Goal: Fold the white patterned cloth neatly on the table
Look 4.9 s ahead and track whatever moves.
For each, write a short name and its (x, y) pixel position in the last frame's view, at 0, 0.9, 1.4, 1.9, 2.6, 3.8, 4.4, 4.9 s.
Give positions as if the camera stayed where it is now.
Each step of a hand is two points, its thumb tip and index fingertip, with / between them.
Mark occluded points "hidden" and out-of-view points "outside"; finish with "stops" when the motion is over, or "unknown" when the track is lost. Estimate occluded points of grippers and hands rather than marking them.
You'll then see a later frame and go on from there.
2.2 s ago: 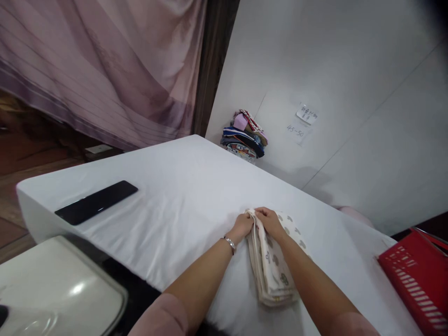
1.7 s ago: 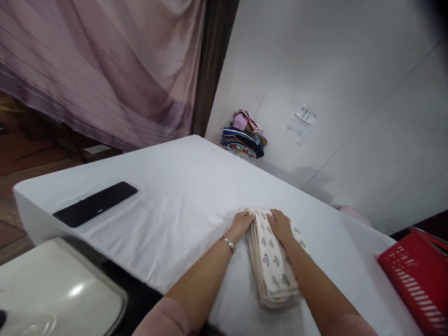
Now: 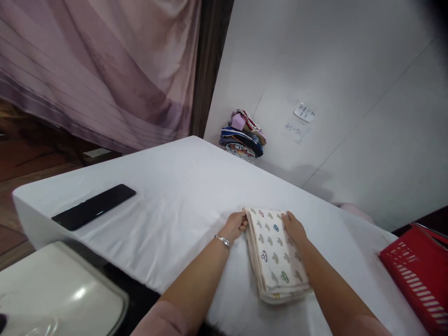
white patterned cloth: (276, 252) (276, 252) (277, 252) (276, 253) (274, 252) (281, 250) (284, 254) (285, 254)
left hand: (249, 209)/(247, 216) (251, 211)/(246, 216) (251, 213)/(246, 217) (248, 212)/(246, 219) (246, 212)/(243, 218) (247, 215)/(248, 220) (249, 229)/(248, 215) (251, 230)/(246, 213)
right hand: (284, 215)/(287, 212) (284, 217)/(287, 213) (283, 217)/(288, 213) (284, 213)/(287, 213) (276, 213)/(277, 205) (255, 240)/(252, 224) (267, 270)/(260, 250) (271, 300)/(265, 275)

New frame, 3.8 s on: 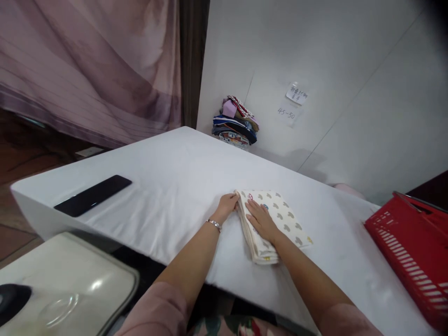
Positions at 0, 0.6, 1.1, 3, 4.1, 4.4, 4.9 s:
left hand: (239, 196)/(241, 200) (242, 208)/(240, 196) (244, 209)/(239, 195) unknown
right hand: (248, 216)/(244, 203) (258, 239)/(252, 224) (261, 261)/(256, 243) (261, 269)/(255, 251) (274, 249)/(272, 235) (273, 250)/(271, 236) (271, 256)/(269, 242)

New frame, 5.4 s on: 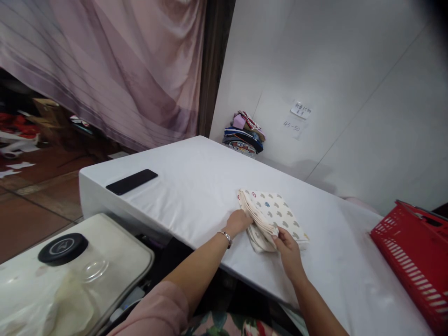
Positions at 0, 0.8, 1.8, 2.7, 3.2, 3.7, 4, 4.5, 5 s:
right hand: (273, 235)/(273, 226) (265, 246)/(263, 235) (260, 210)/(259, 204) (259, 211)/(257, 206) (253, 203)/(251, 199) (249, 203)/(248, 198) (250, 202)/(247, 200) (251, 205)/(249, 201) (252, 209)/(250, 203)

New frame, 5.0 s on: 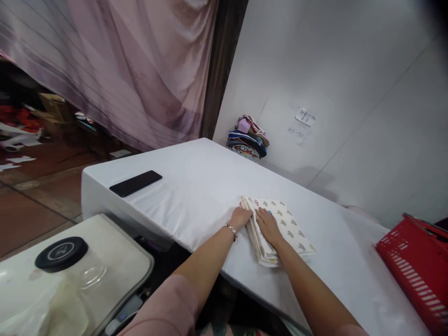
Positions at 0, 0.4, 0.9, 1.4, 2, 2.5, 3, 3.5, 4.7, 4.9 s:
left hand: (251, 213)/(250, 217) (250, 212)/(249, 215) (246, 206)/(245, 210) (248, 203)/(246, 207) (245, 203)/(244, 205) (245, 203)/(242, 204) (244, 202)/(240, 202) (257, 217)/(258, 208) (260, 257)/(269, 252) (257, 264)/(268, 252)
right hand: (257, 217)/(254, 210) (258, 218)/(256, 211) (269, 212)/(268, 207) (281, 202)/(281, 209) (281, 202)/(281, 209) (279, 205)/(281, 207) (297, 231)/(299, 232) (298, 234)/(296, 237) (305, 245)/(305, 240) (305, 254)/(306, 245)

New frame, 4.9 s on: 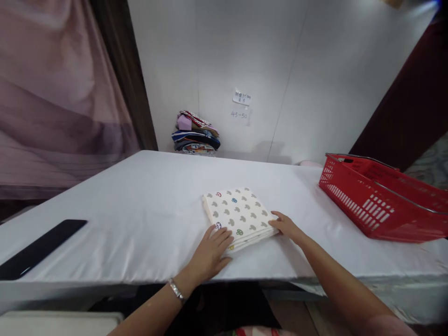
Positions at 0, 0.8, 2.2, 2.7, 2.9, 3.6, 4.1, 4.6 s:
left hand: (230, 256)/(236, 240) (249, 235)/(254, 212) (217, 214)/(208, 208) (215, 220)/(206, 212) (213, 220)/(208, 215) (208, 221)/(212, 223) (210, 218)/(211, 230) (209, 221)/(210, 223)
right hand: (270, 222)/(270, 213) (270, 209)/(268, 203) (256, 208)/(260, 199) (252, 216)/(251, 206) (229, 233)/(225, 220) (223, 228)/(217, 228) (220, 236)/(216, 229) (215, 250)/(210, 240)

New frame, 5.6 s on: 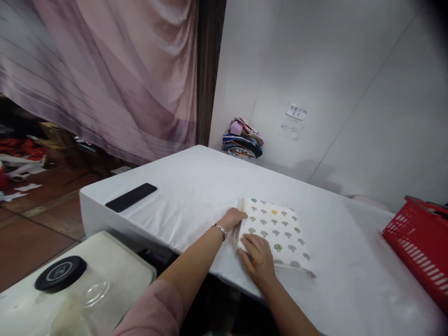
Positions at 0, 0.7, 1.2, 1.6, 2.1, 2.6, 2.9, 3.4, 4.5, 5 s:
white patterned cloth: (273, 235) (273, 236) (273, 234) (273, 234) (272, 232) (274, 229) (269, 229) (275, 223) (278, 216) (264, 214)
left hand: (248, 216)/(243, 219) (248, 210)/(244, 213) (244, 204)/(243, 208) (245, 204)/(241, 210) (245, 209)/(241, 211) (253, 222)/(253, 213) (250, 218)/(252, 214) (255, 223)/(256, 218) (252, 211)/(250, 203) (246, 223)/(240, 212)
right hand: (244, 250)/(240, 240) (242, 250)/(239, 240) (243, 251)/(239, 239) (244, 252)/(238, 240) (243, 257)/(236, 243) (244, 264)/(237, 250) (298, 253)/(298, 240) (308, 223)/(313, 210) (296, 228)/(309, 222) (290, 219)/(294, 213)

